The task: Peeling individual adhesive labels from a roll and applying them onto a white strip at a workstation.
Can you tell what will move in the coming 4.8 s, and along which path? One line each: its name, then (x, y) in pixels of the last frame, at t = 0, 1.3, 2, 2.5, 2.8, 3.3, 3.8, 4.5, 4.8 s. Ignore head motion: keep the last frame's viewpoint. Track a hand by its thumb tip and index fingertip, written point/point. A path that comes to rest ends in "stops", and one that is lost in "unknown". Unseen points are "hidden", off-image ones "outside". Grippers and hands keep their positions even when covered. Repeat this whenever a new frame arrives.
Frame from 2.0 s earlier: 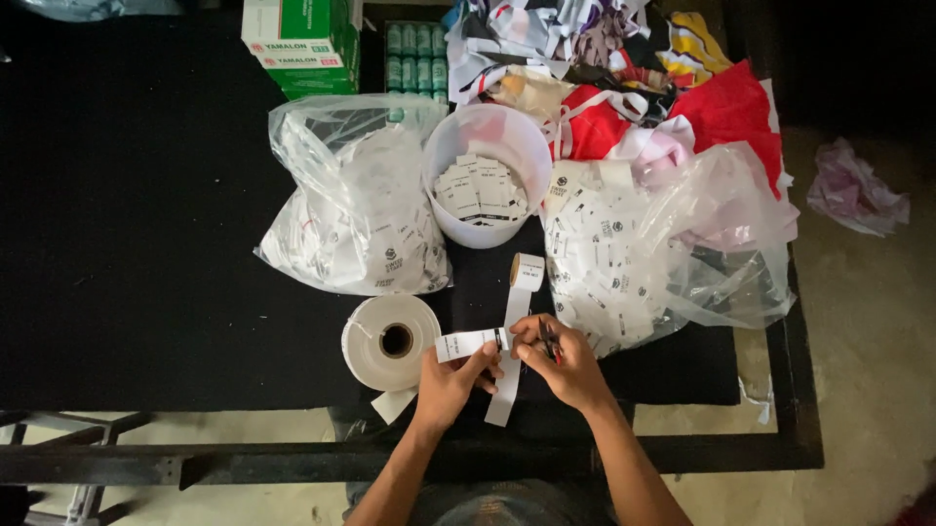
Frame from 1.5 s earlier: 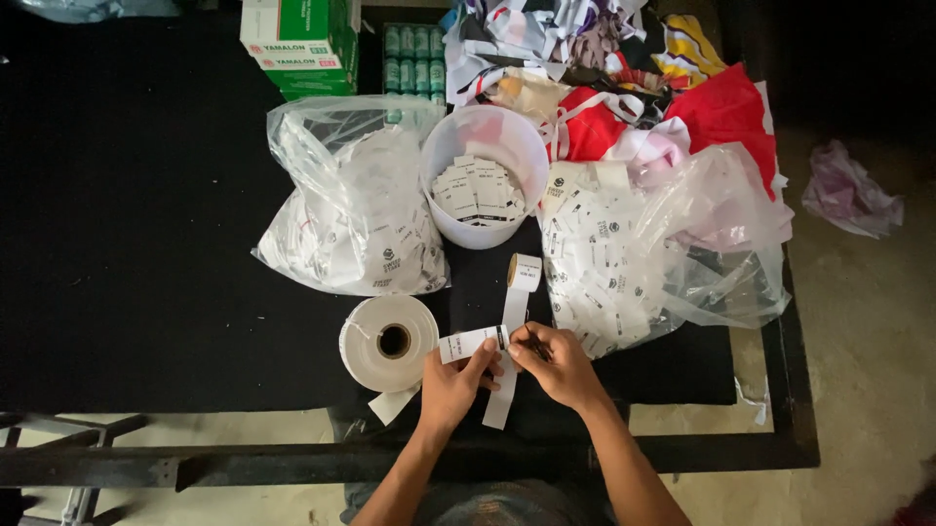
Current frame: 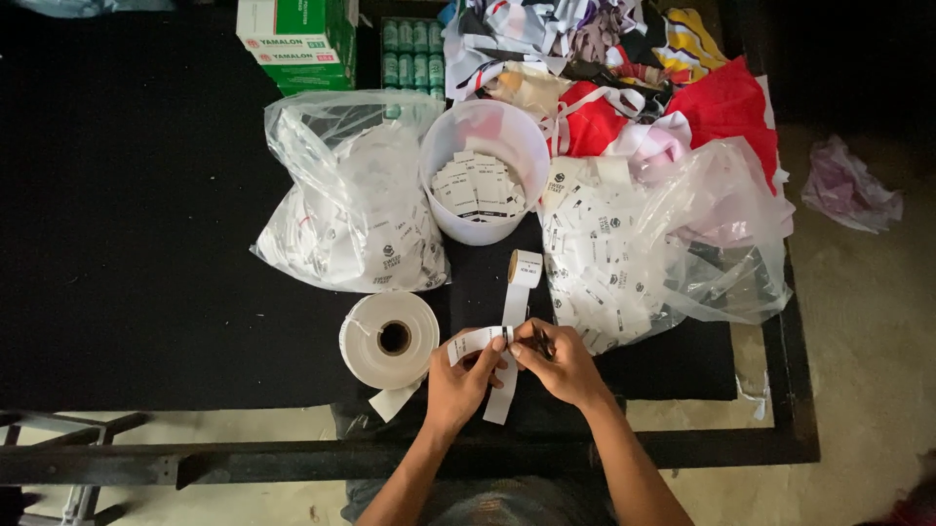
red-handled thread snips: (540, 345) (541, 372) (535, 379) stops
left hand: (503, 337)/(504, 348) (495, 318)/(502, 324) (498, 321)/(502, 342) (509, 318)/(508, 338) (511, 317)/(509, 346) stops
right hand: (512, 344)/(511, 353) (519, 333)/(508, 327) (513, 343)/(502, 339) stops

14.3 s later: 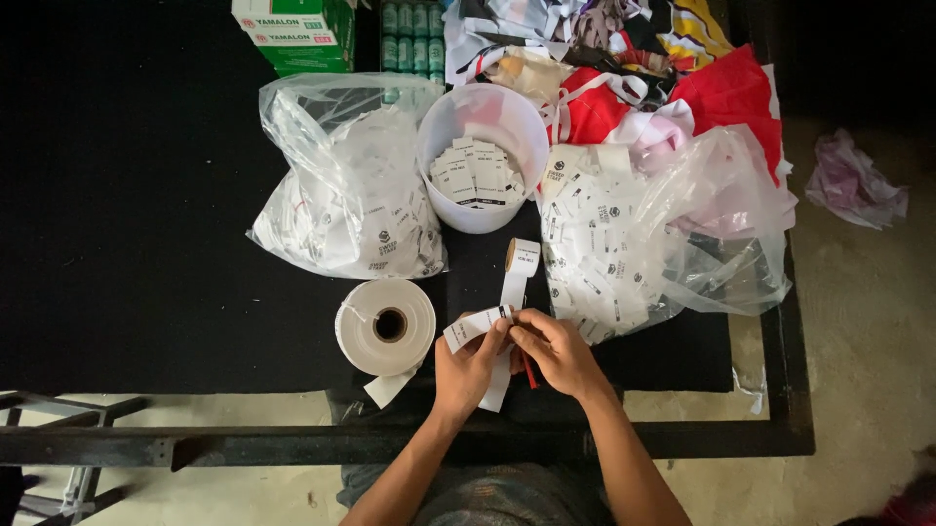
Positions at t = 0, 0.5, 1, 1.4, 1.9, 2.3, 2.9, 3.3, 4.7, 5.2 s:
red-handled thread snips: (528, 371) (528, 372) (528, 371) (529, 370) (530, 371) (530, 370) (530, 367) (555, 360) (556, 329) (556, 332)
left hand: (513, 314)/(511, 340) (514, 317)/(512, 344) (514, 316)/(512, 342) (513, 318)/(510, 338) (518, 317)/(513, 338) (516, 325)/(517, 334) (515, 322)/(517, 330) (507, 324)/(510, 320) (498, 322)/(506, 323) (489, 310)/(487, 323)
right hand: (512, 329)/(505, 333) (514, 331)/(503, 332) (510, 332)/(501, 335) (512, 329)/(503, 333) (515, 328)/(506, 334) (514, 330)/(505, 336) (514, 327)/(504, 327) (530, 330)/(520, 322) (525, 327)/(526, 335) (525, 331)/(528, 343)

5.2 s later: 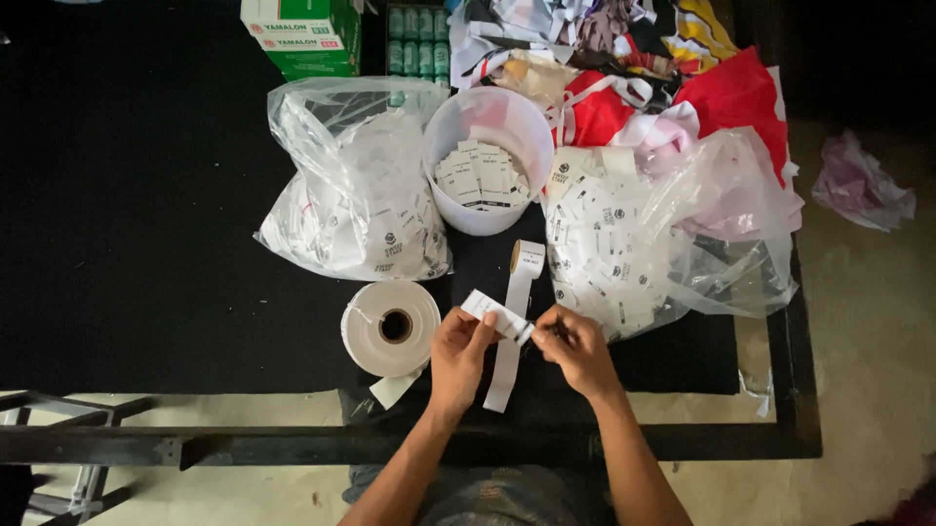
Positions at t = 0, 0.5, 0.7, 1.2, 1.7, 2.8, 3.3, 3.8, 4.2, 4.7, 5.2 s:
stack of white printed labels: (497, 317) (504, 218) (500, 156) hidden hidden hidden hidden hidden hidden hidden hidden
red-handled thread snips: (562, 333) (582, 332) (588, 329) (591, 329) (588, 324) hidden (594, 365) stops
left hand: (494, 311)/(493, 324) (496, 205)/(480, 201) (499, 142)/(509, 132) (496, 164)/(510, 148) (495, 409)/(482, 414) (450, 363)/(460, 337) (453, 342)/(459, 309) (458, 341)/(465, 310) (461, 341)/(468, 312) (468, 331)/(477, 305) (463, 329)/(474, 306)
right hand: (530, 332)/(533, 344) (556, 325)/(556, 341) (561, 317)/(557, 338) (561, 319)/(559, 335) (564, 320)/(560, 335) (541, 363)/(556, 324) (480, 390)/(504, 322) (469, 446)/(489, 380) (467, 454)/(486, 376) (469, 432)/(461, 374) (455, 437)/(446, 374)

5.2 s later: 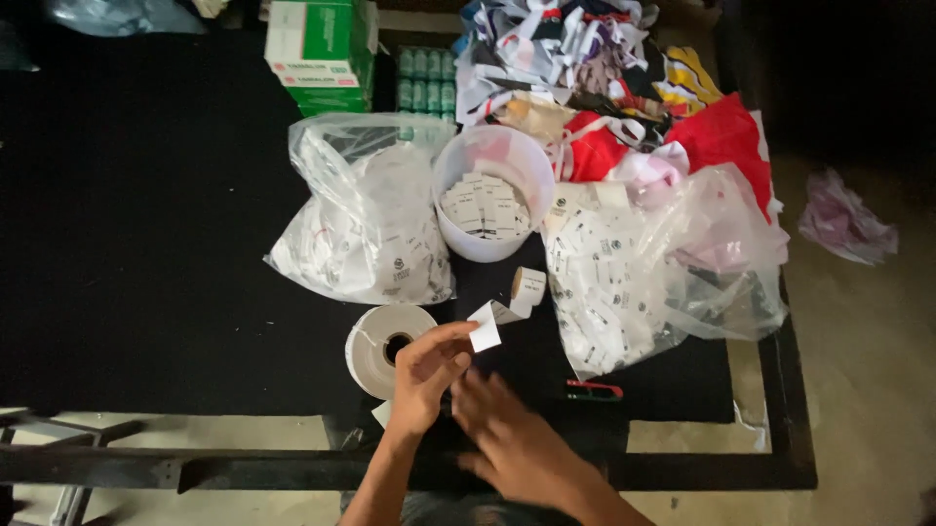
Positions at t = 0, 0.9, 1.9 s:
left hand: (466, 352)/(477, 330) (472, 354)/(479, 337) (503, 411)/(504, 413)
right hand: (455, 461)/(448, 397) (464, 482)/(451, 440) unknown

